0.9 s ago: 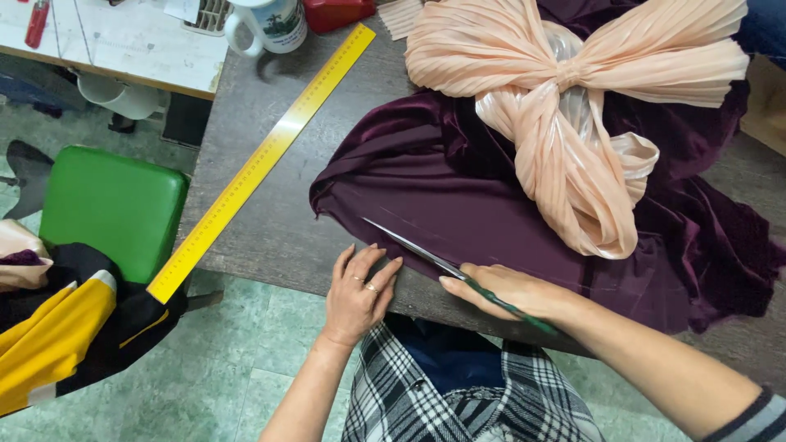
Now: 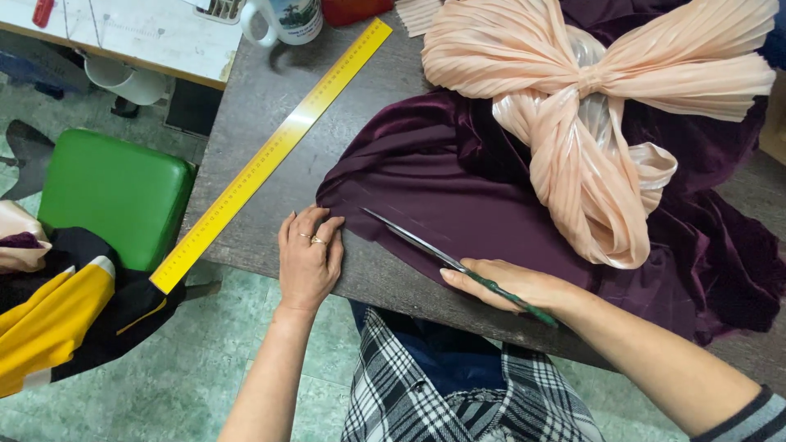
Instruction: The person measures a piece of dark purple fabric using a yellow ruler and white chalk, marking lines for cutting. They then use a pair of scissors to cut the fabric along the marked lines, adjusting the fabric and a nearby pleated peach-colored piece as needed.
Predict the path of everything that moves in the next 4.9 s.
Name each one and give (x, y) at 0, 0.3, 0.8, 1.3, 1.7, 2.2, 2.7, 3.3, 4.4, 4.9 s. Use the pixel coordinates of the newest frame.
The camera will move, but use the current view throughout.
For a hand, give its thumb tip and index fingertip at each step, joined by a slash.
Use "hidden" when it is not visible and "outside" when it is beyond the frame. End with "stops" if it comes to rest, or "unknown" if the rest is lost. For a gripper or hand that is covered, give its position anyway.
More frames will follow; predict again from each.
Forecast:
green-handled scissors: (459, 266) (461, 268) (455, 263) (450, 262) (442, 263) (470, 272) (611, 263) (759, 335) outside outside
dark purple velvet fabric: (522, 209) (522, 209) (522, 209) (522, 209) (522, 209) (522, 209) (677, 220) (621, 228) (600, 170) (632, 146)
pleated peach fabric bow: (587, 104) (587, 104) (587, 104) (587, 104) (587, 104) (587, 104) (587, 104) (608, 83) (475, 37) (475, 37)
left hand: (336, 234)/(341, 222) (336, 233)/(341, 221) (335, 233)/(340, 221) (336, 233)/(341, 221) (336, 233)/(341, 221) (356, 239)/(350, 224) (604, 272)/(589, 267) (594, 131)/(610, 115) (528, 252)/(553, 207) (479, 1)/outside
right hand: (440, 272)/(466, 292) (443, 274)/(469, 295) (438, 266)/(467, 291) (432, 264)/(461, 291) (424, 264)/(453, 288) (464, 292)/(482, 289) (567, 292)/(596, 296) (702, 344)/(721, 347) outside outside

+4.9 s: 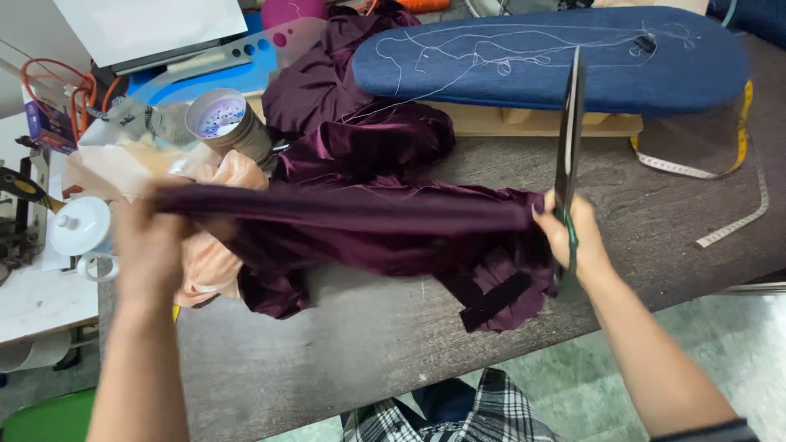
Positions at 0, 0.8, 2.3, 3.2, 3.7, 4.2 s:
green-handled scissors: (567, 178) (478, 299) (476, 344) (508, 287) (497, 287) (496, 288)
dark purple velvet fabric: (375, 215) (379, 261) (368, 248) (352, 248) stops
left hand: (183, 216)/(187, 191) (229, 411)/(227, 400) (280, 370)/(250, 327) (421, 358)/(415, 332) stops
right hand: (536, 214)/(548, 217) (490, 318)/(474, 318) (481, 354)/(467, 337) (513, 304)/(532, 295) (501, 304)/(518, 293) (500, 302)/(515, 288)

